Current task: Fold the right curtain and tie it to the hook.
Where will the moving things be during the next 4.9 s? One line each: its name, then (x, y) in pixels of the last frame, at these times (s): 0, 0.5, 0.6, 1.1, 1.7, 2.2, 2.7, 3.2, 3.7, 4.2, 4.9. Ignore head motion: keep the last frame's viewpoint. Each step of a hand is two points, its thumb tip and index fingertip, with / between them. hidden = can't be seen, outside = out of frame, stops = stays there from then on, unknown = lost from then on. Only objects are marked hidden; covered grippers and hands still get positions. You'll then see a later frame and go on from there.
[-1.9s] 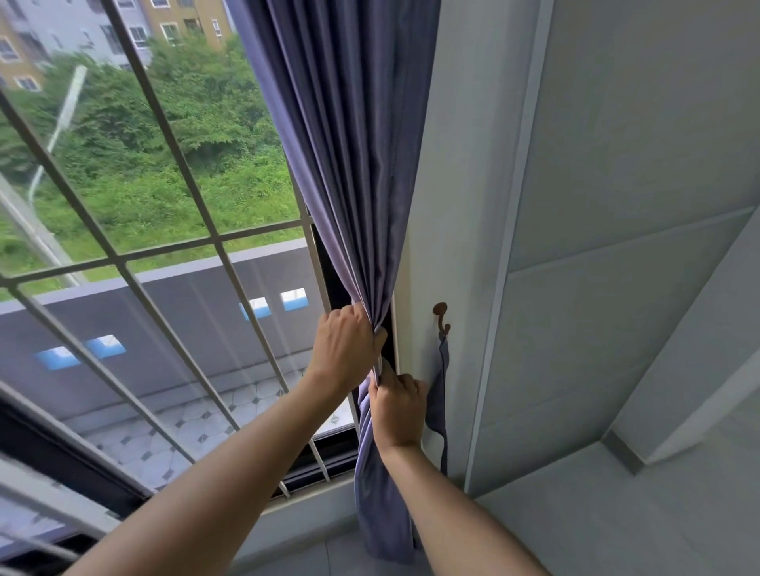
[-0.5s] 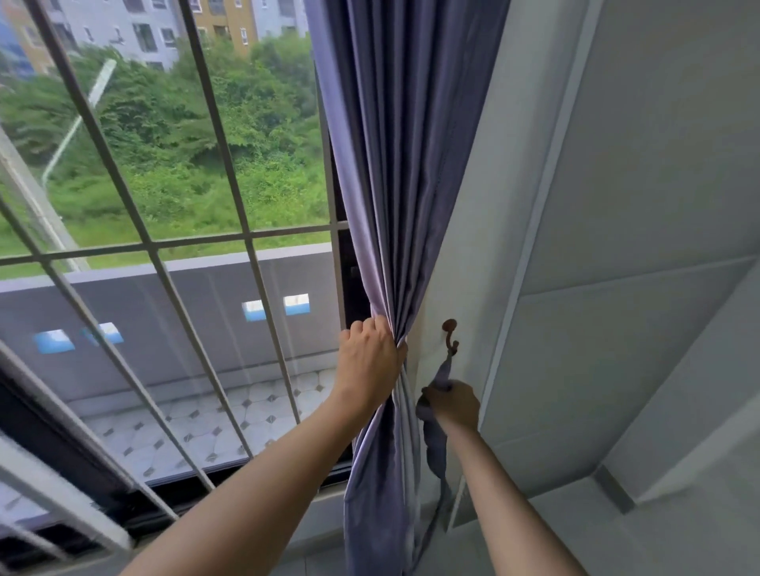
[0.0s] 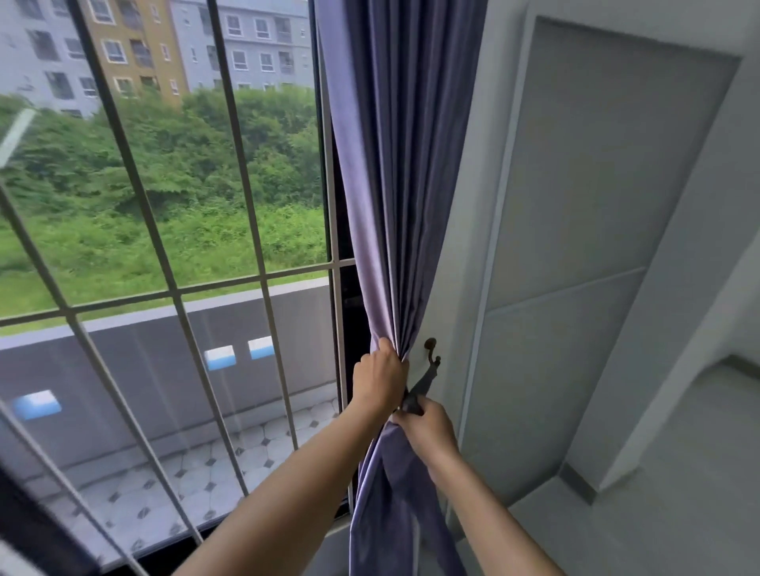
purple pleated curtain: (398, 279) (396, 275) (396, 275) (391, 271) stops
purple fabric tieback: (410, 410) (393, 403) (391, 403) (383, 406) (384, 402) (386, 401) (365, 427) (356, 420) (359, 423) (364, 428) (374, 432)
left hand: (400, 356)/(388, 355) (395, 356)/(382, 350) (394, 357)/(381, 347) (392, 355)/(377, 343) (389, 351)/(372, 339) (389, 357)/(372, 346) (393, 363)/(380, 345) (385, 356)/(373, 340) (378, 363)/(367, 344) (381, 363)/(370, 344) (391, 387)/(371, 376)
right hand: (393, 410)/(394, 415) (355, 426)/(360, 418) (350, 424)/(357, 412) (322, 440)/(346, 405) (348, 430)/(329, 422) (368, 401)/(387, 395) (395, 394)/(391, 412) (380, 397)/(376, 402) (368, 402)/(374, 400) (381, 400)/(386, 412) (402, 403)/(401, 414)

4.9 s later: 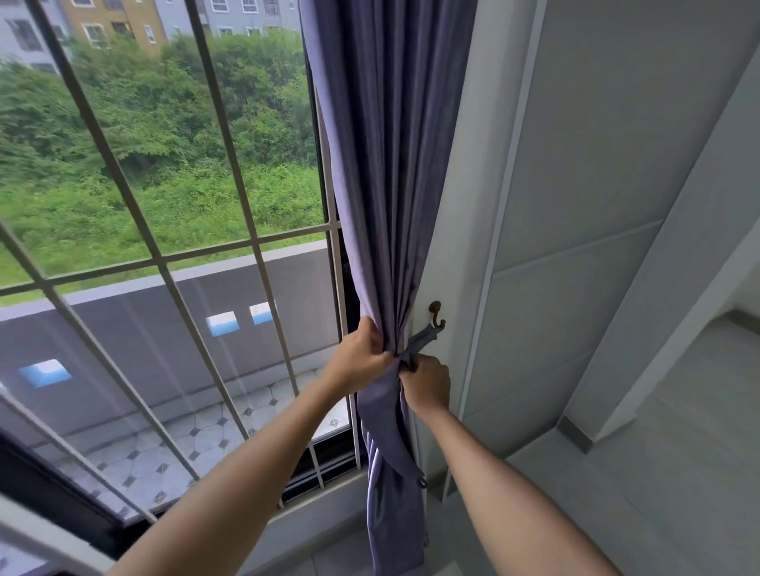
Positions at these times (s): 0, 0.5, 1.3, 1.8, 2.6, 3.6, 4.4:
purple pleated curtain: (389, 235) (381, 239) (396, 238) (392, 239) (412, 241) (443, 242) (413, 242)
purple fabric tieback: (380, 398) (382, 398) (368, 390) (396, 357) (377, 334) (434, 372) (422, 379)
left hand: (396, 353)/(375, 343) (370, 354)/(360, 340) (372, 358)/(391, 355) (384, 376)/(386, 380) (393, 355)/(391, 360) (429, 376)/(436, 338) (425, 371)/(418, 353)
right hand: (407, 368)/(406, 379) (407, 367)/(406, 379) (396, 364)/(397, 376) (392, 361)/(396, 373) (413, 371)/(423, 385) (420, 370)/(431, 388) (451, 358)/(449, 320)

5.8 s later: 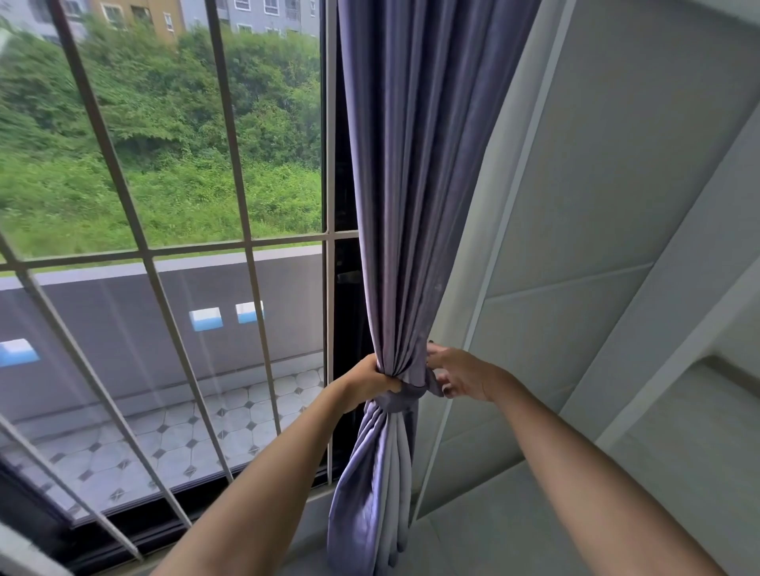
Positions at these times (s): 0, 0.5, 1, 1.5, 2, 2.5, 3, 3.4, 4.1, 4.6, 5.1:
purple pleated curtain: (407, 259) (419, 260) (416, 257) (405, 261) (392, 261) (378, 261) (380, 260) (400, 262) (398, 261) (409, 261) (415, 258)
purple fabric tieback: (404, 395) (416, 389) (412, 396) (392, 420) (381, 418) (371, 394) (363, 386) (388, 388) (365, 390) (390, 394) (397, 396)
left hand: (396, 392)/(405, 370) (415, 389)/(401, 359) (412, 386)/(390, 367) (404, 396)/(390, 411) (370, 405)/(367, 405) (348, 401)/(357, 388) (354, 394)/(353, 380) (395, 391)/(382, 401) (334, 384)/(342, 380) (371, 370)/(357, 355) (378, 402)/(396, 382)
right hand: (424, 371)/(404, 358) (446, 356)/(462, 356) (440, 430)/(443, 437) (376, 458)/(377, 451) (338, 486)/(347, 487) (368, 405)/(387, 382) (365, 401)/(372, 396) (385, 418)/(399, 394) (379, 410)/(377, 405) (389, 417)/(391, 423) (395, 417)/(394, 422)

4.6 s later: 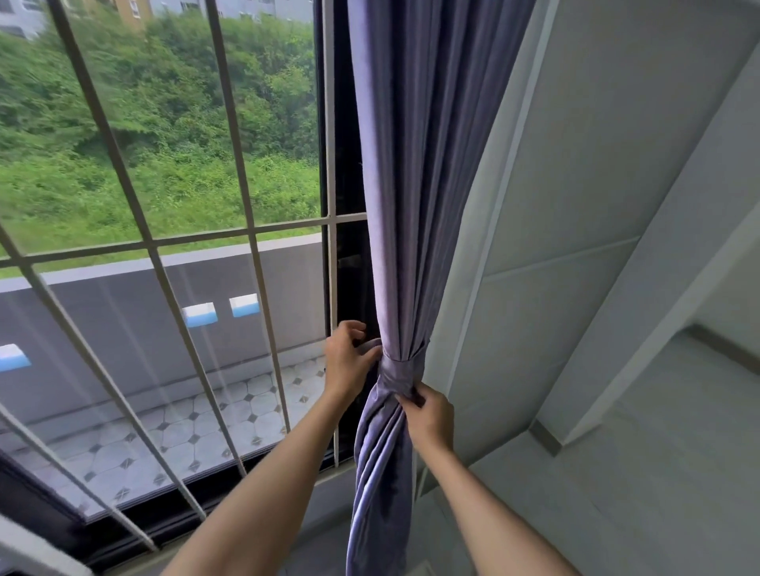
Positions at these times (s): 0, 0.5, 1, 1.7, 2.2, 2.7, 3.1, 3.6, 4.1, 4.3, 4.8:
purple pleated curtain: (412, 242) (418, 239) (416, 238) (396, 234) (402, 234) (403, 234) (407, 233) (404, 236) (402, 235) (403, 235) (389, 236)
purple fabric tieback: (400, 372) (407, 373) (422, 375) (410, 360) (414, 347) (414, 348) (417, 349) (413, 349) (413, 346) (414, 348) (407, 349)
left hand: (380, 350)/(366, 336) (390, 379)/(405, 360) (418, 388)/(420, 369) (418, 372)/(419, 346) (427, 352)/(422, 330) (429, 352)/(428, 332) (439, 339)/(428, 331) (432, 343)/(423, 332) (430, 342)/(420, 332) (431, 342)/(421, 333) (423, 343)/(402, 339)
right hand: (400, 394)/(402, 400) (406, 394)/(406, 398) (439, 371)/(435, 356) (428, 332)/(424, 342) (424, 320)/(425, 332) (427, 331)/(426, 340) (431, 323)/(431, 333) (438, 320)/(443, 320) (436, 320)/(439, 321) stops

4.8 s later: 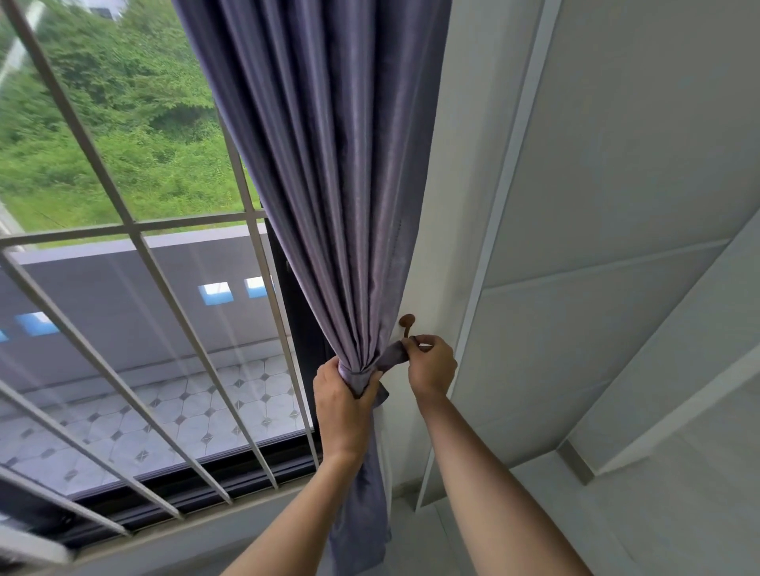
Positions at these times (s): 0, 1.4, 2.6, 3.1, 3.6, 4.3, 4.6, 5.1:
purple pleated curtain: (346, 230) (341, 223) (337, 213) (338, 205) (342, 209) (352, 225) (365, 228) (377, 233)
purple fabric tieback: (363, 375) (334, 391) stops
left hand: (378, 373)/(353, 365) (310, 344)/(306, 349) (317, 349)/(314, 362) (295, 326)/(291, 339) (313, 342)/(303, 304) (283, 423)/(288, 383) (329, 410)/(326, 390) (343, 443)/(333, 442)
right hand: (410, 337)/(416, 339) (366, 320)/(367, 298) (351, 291)/(355, 308) (359, 292)/(353, 306) (335, 341)/(338, 321) (337, 429)/(361, 417) (346, 423)/(350, 422) (373, 427)/(379, 431)

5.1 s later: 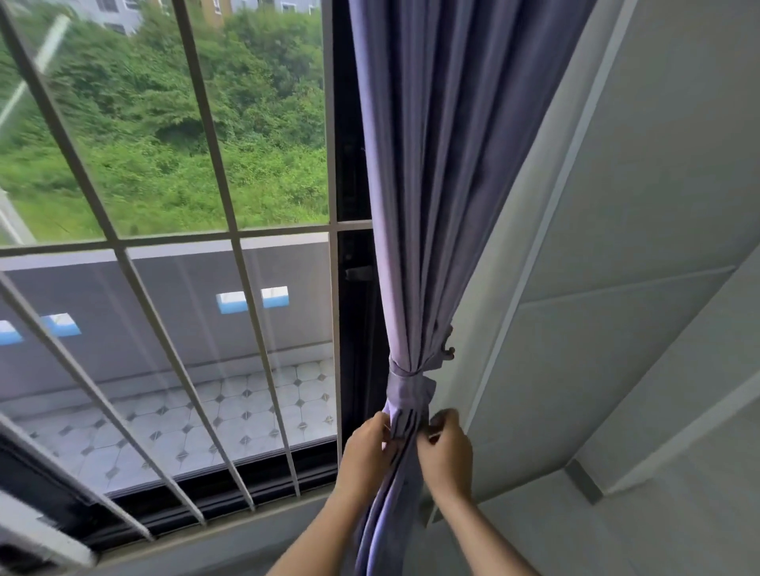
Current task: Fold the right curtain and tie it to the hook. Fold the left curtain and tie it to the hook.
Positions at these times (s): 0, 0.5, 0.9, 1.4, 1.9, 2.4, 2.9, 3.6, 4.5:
purple pleated curtain: (430, 247) (418, 250) (407, 246) (423, 252) (407, 245) (407, 241) (404, 235) (408, 235) hidden
left hand: (392, 442)/(385, 441) (372, 433)/(368, 436) (377, 436)/(371, 428) (361, 448)/(364, 451) (385, 407)/(383, 412) (408, 354)/(397, 332) (382, 351)/(385, 360) (374, 352)/(369, 335) unknown
right hand: (422, 427)/(429, 430) (427, 430)/(419, 433) (403, 437)/(412, 442) (437, 435)/(429, 426) (414, 397)/(420, 377) (413, 351)/(410, 338) (414, 359)/(411, 347) (415, 345)/(423, 356) outside

